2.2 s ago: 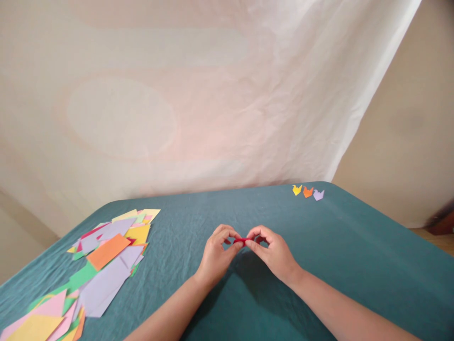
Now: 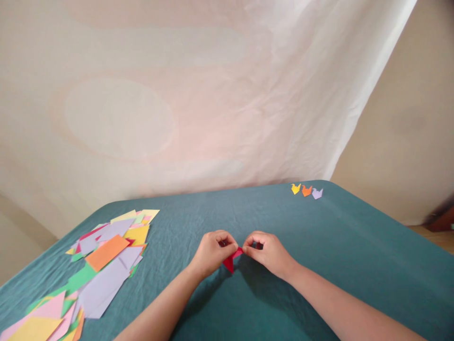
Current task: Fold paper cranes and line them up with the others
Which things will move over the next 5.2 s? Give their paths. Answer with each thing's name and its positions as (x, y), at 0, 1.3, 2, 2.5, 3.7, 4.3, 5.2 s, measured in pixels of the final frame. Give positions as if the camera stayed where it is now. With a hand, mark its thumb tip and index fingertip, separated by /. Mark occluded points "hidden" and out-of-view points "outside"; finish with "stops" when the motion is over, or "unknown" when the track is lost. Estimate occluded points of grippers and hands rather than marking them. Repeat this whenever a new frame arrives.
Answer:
red folded origami paper: (231, 260) (242, 255) (243, 263) (242, 262) (244, 247) (242, 245) (246, 250)
left hand: (234, 246)/(237, 251) (241, 242)/(238, 247) (245, 247)/(240, 251) (243, 247)/(242, 251) (244, 243)/(241, 245) (243, 242)/(240, 244) (246, 249)/(245, 252)
right hand: (245, 248)/(246, 252) (244, 247)/(243, 250) (245, 245)/(244, 249) (245, 245)/(241, 245) (249, 236)/(245, 237) (245, 240)/(244, 246) (245, 242)/(245, 245)

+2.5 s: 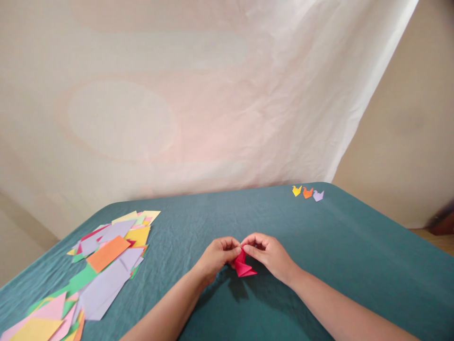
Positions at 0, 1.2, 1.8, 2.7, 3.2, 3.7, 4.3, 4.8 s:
red folded origami paper: (243, 265) (246, 250) (243, 248) (247, 253) (248, 251) (245, 238) (245, 241) (243, 243)
left hand: (244, 250)/(243, 254) (245, 246)/(242, 248) (244, 245)/(241, 247) (247, 252)/(246, 255) (247, 250)/(246, 255) (244, 248)/(240, 244) (241, 244)/(242, 242) (241, 245)/(245, 247)
right hand: (246, 248)/(242, 248) (250, 239)/(246, 240) (246, 243)/(245, 249) (246, 245)/(246, 248) (248, 240)/(246, 246) (249, 239)/(248, 240) (248, 242)/(247, 245) (246, 245)/(242, 236)

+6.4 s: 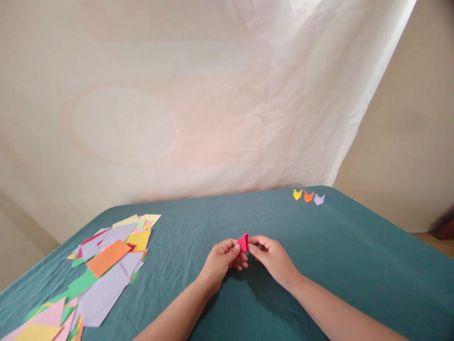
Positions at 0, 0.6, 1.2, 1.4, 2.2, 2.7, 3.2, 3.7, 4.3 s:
red folded origami paper: (243, 242) (246, 246) (246, 244) (245, 247) (249, 246) (246, 249) (245, 256) (248, 250) (244, 250)
left hand: (243, 244)/(245, 252) (245, 249)/(244, 249) (243, 248)/(241, 246) (243, 249)/(243, 244) (248, 252)/(252, 256) (245, 256)/(247, 260) (244, 260)/(245, 269) (249, 256)/(245, 264) (243, 246)/(244, 250)

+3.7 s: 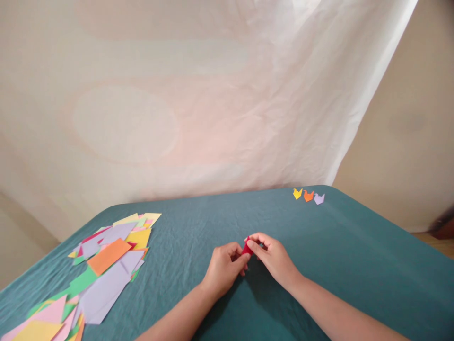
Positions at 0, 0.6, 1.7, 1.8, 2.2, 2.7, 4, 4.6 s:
left hand: (249, 254)/(245, 262) (243, 244)/(244, 249) (242, 246)/(243, 253) (240, 244)/(241, 251) (242, 246)/(242, 250) (249, 256)/(248, 263) (242, 247)/(244, 243) (240, 244)/(242, 246)
right hand: (250, 242)/(247, 247) (249, 246)/(244, 252) (242, 259)/(247, 267) (241, 259)/(246, 266) (243, 256)/(246, 268) (248, 246)/(248, 253) (249, 246)/(244, 245) (249, 244)/(245, 246)

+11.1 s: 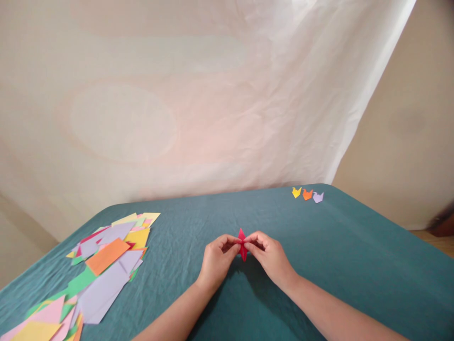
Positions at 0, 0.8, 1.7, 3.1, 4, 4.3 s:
right hand: (247, 244)/(245, 245) (245, 245)/(246, 243) (244, 242)/(247, 247) (252, 233)/(245, 238) (246, 240)/(243, 239) (245, 242)/(244, 242)

